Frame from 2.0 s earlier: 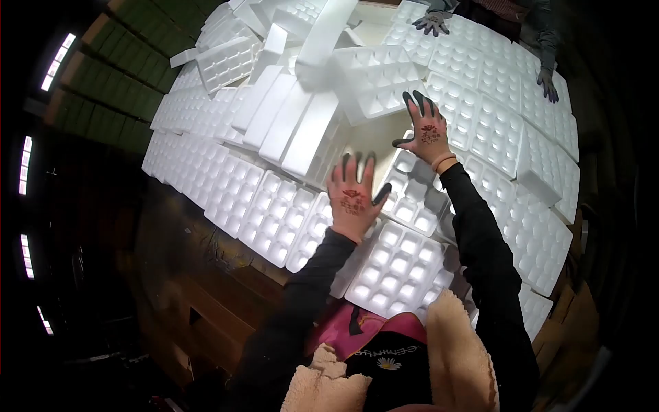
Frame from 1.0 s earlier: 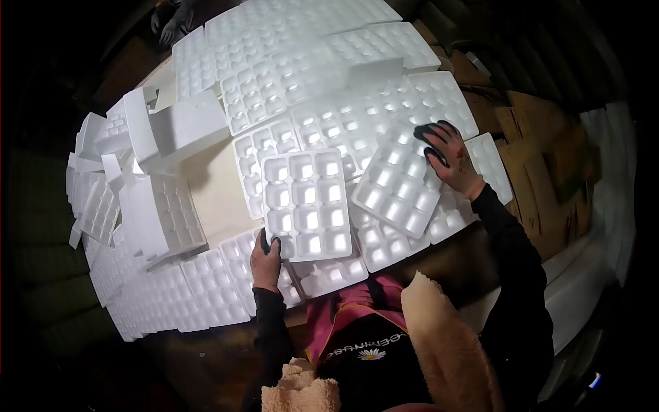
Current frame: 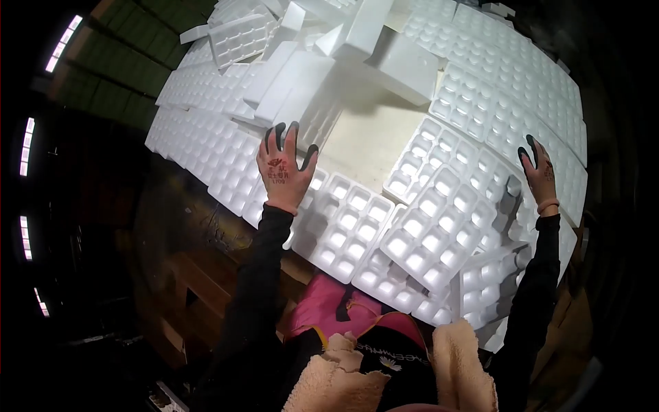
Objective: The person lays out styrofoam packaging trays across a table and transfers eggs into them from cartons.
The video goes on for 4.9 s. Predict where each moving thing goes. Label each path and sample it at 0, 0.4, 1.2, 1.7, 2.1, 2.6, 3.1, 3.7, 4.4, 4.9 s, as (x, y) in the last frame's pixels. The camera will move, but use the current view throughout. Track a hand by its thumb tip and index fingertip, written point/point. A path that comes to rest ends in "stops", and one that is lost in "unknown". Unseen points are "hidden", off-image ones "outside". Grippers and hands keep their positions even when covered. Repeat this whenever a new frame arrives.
white foam egg tray: (312, 103) (314, 103) (325, 135) (343, 133) (340, 136) (345, 138) (368, 135) (375, 137) stops
white foam egg tray: (402, 64) (361, 29) (404, 57) (401, 54) (402, 68) (398, 67) (406, 73) (413, 75) stops
white foam egg tray: (285, 91) (285, 91) (285, 91) (285, 91) (285, 91) (285, 91) (285, 91) (296, 86) (310, 109) (319, 112)
white foam egg tray: (266, 80) (266, 80) (266, 80) (266, 80) (266, 80) (266, 80) (266, 80) (277, 72) (251, 70) (299, 70)
left hand: (319, 154)/(300, 127) (291, 117)/(286, 96) (277, 133)/(277, 120) (295, 128)/(296, 115) (293, 131)/(296, 120) (299, 136)/(299, 126) (328, 138)/(325, 122) (272, 92)/(256, 72) (216, 85)/(211, 73) (259, 118)/(254, 106)
right hand: (518, 157)/(528, 138) (362, 36)/(366, 39) (407, 79)/(410, 69) (410, 87)/(419, 68) (426, 94)/(448, 85) (398, 92)/(399, 84) (409, 102)/(406, 90) (276, 127)/(291, 102) (265, 132)/(265, 121) (283, 112)/(281, 91)

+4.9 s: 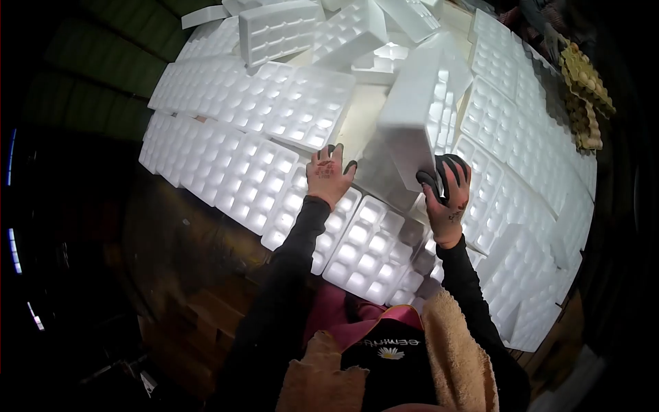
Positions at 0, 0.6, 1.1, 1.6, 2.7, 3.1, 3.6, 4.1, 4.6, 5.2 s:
white foam egg tray: (412, 155) (414, 156) (414, 156) (414, 156) (414, 156) (414, 156) (414, 156) (414, 156) (418, 159) (438, 159)
white foam egg tray: (422, 113) (346, 114) (343, 113) (375, 119) (429, 127) (580, 237) (568, 226) (568, 226) hidden hidden
white foam egg tray: (312, 106) (312, 106) (312, 106) (312, 106) (312, 106) (489, 172) (539, 186) (390, 123) (326, 111) (377, 111)
left hand: (351, 161)/(338, 142) (321, 136)/(314, 121) (293, 131)/(297, 125) (322, 144)/(320, 134) (326, 129)/(325, 108) (458, 222)/(464, 206) (515, 241)/(525, 226) (391, 227)/(383, 207) (301, 161)/(298, 147) (345, 134)/(342, 130)
right hand: (426, 184)/(438, 162) (348, 164)/(345, 144) (356, 178)/(351, 160) (382, 194)/(387, 181) (446, 223)/(448, 215) (589, 268)/(599, 262) (577, 288)/(573, 290) (588, 252)/(595, 242) (419, 192)/(421, 179) (386, 168)/(385, 141)

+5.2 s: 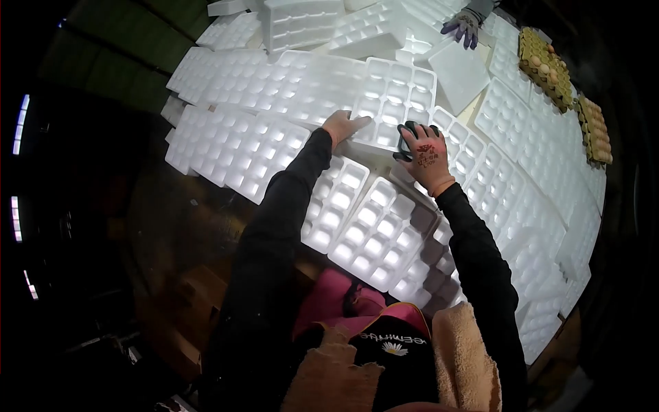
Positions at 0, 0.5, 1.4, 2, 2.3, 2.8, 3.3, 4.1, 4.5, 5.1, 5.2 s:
white foam egg tray: (453, 149) (379, 100) (434, 152) (459, 159) (452, 145) (314, 84) stops
white foam egg tray: (393, 103) (315, 90) (396, 98) (399, 120) (272, 78) stops
white foam egg tray: hidden hidden (364, 26) (364, 26) (364, 26) (357, 26) (369, 16) (377, 39) (402, 50) (389, 42) (389, 42)
white foam egg tray: hidden hidden (410, 52) (410, 52) (410, 52) (409, 57) (410, 58) (447, 66) (453, 70) (439, 68) (439, 68)
white foam egg tray: (297, 20) (297, 20) (297, 20) (297, 20) (297, 20) (297, 20) (297, 20) (297, 20) (297, 20) outside outside
left hand: (362, 123)/(359, 119) (195, 152)/(180, 146) (366, 153)/(389, 119) (367, 163)/(390, 158) (330, 105)/(325, 77) (353, 58)/(348, 25) (326, 36)/(333, 23) (331, 43)/(339, 40) (361, 48)/(380, 51) outside (185, 8)/(174, 0)
right hand: (402, 156)/(402, 130) (389, 140)/(379, 129) (425, 162)/(440, 149) (436, 160)/(447, 153) (433, 138)/(447, 125) (412, 69)/(414, 60) (432, 72)/(425, 61) (455, 84)/(447, 73) (445, 97)/(443, 84) (315, 27)/(322, 15) (288, 5)/(304, 2)

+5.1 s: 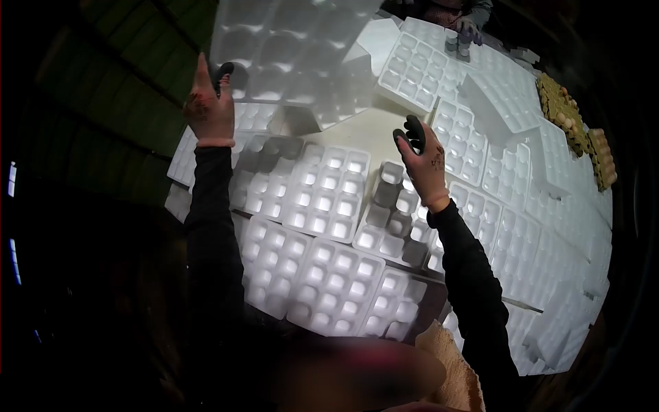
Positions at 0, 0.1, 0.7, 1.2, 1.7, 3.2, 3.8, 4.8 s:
white foam egg tray: (288, 46) (213, 49) (279, 137) (311, 123) (293, 126) (252, 153) (429, 189) hidden
white foam egg tray: (340, 93) (327, 80) (352, 119) (379, 128) (391, 110) (361, 96) stops
white foam egg tray: hidden hidden hidden hidden hidden (333, 92) (397, 110) (338, 102)
left hand: (235, 79)/(217, 55) (192, 96)/(172, 82) (230, 154)/(230, 153) (277, 123)/(266, 123) (246, 134)/(245, 135) (209, 182)/(210, 176) (386, 191)/(380, 175) (305, 77)/(282, 63)
right hand: (396, 142)/(403, 122) (349, 99)/(363, 91) (399, 128)/(395, 122) (398, 148)/(389, 139) (400, 149)/(391, 141) (337, 144)/(339, 126) (488, 310)/(519, 281) (356, 127)/(357, 100)

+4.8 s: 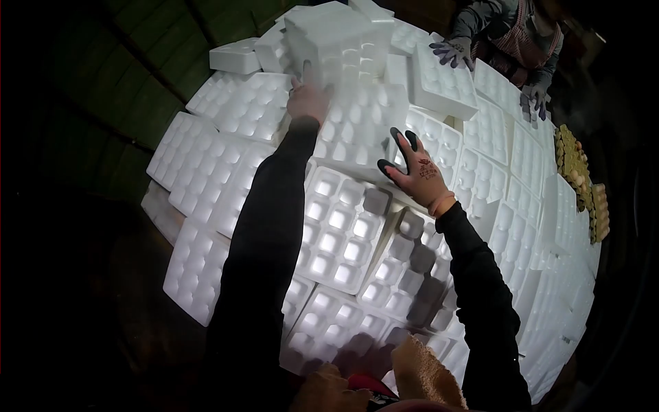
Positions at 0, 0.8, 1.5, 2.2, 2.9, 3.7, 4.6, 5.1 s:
white foam egg tray: (360, 124) (340, 119) (331, 93) stops
white foam egg tray: (335, 46) (282, 9) (364, 182) (108, 296) (140, 237) (146, 211) stops
white foam egg tray: hidden hidden (203, 269) (203, 269) (203, 269) hidden (244, 268) (132, 297)
left hand: (332, 88)/(307, 64) (250, 22)/(242, 16) (281, 191)/(283, 183) (126, 316)/(123, 298) (151, 269)/(146, 260) (181, 283)/(190, 276) (221, 317)/(211, 314) (126, 323)/(123, 318)
right hand: (389, 170)/(396, 136) (358, 165)/(358, 153) (434, 222)/(450, 192) (122, 278)/(125, 245) (164, 181)/(166, 171) (171, 295)/(163, 270) (238, 286)/(237, 283) (133, 274)/(124, 254)

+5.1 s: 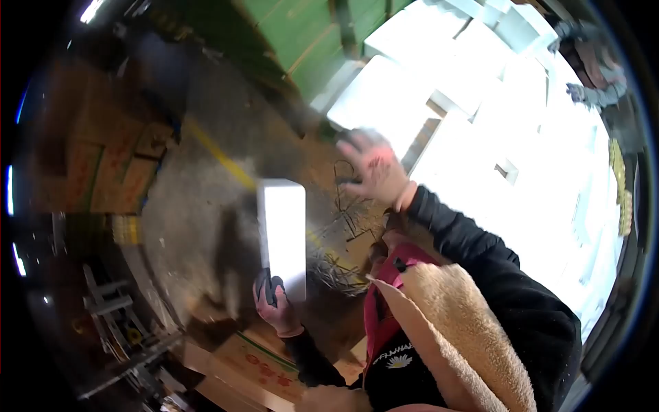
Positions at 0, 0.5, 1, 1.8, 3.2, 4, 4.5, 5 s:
white foam egg tray: (481, 57) (481, 57) hidden hidden (511, 90) (528, 88) (542, 99) (552, 97)
white foam egg tray: (381, 103) (426, 117) (420, 115) (481, 172) hidden hidden hidden hidden
white foam egg tray: (283, 237) (368, 98) (349, 73) (357, 91) stops
white foam egg tray: hidden hidden hidden hidden (444, 16) (445, 20) (465, 27) (466, 31)
left hand: (281, 284)/(273, 275) (381, 142)/(371, 124) (376, 114)/(367, 103) (457, 245)/(493, 219) (455, 30)/(446, 22) (457, 34)/(451, 29) (478, 47)/(469, 41) (432, 34)/(413, 23)
right hand: (346, 193)/(338, 158) (405, 168)/(401, 148) (411, 164)/(414, 150) (499, 303)/(497, 296) (537, 114)/(531, 99) (551, 110)/(550, 108) (547, 126)/(550, 117) (552, 158)/(558, 143)

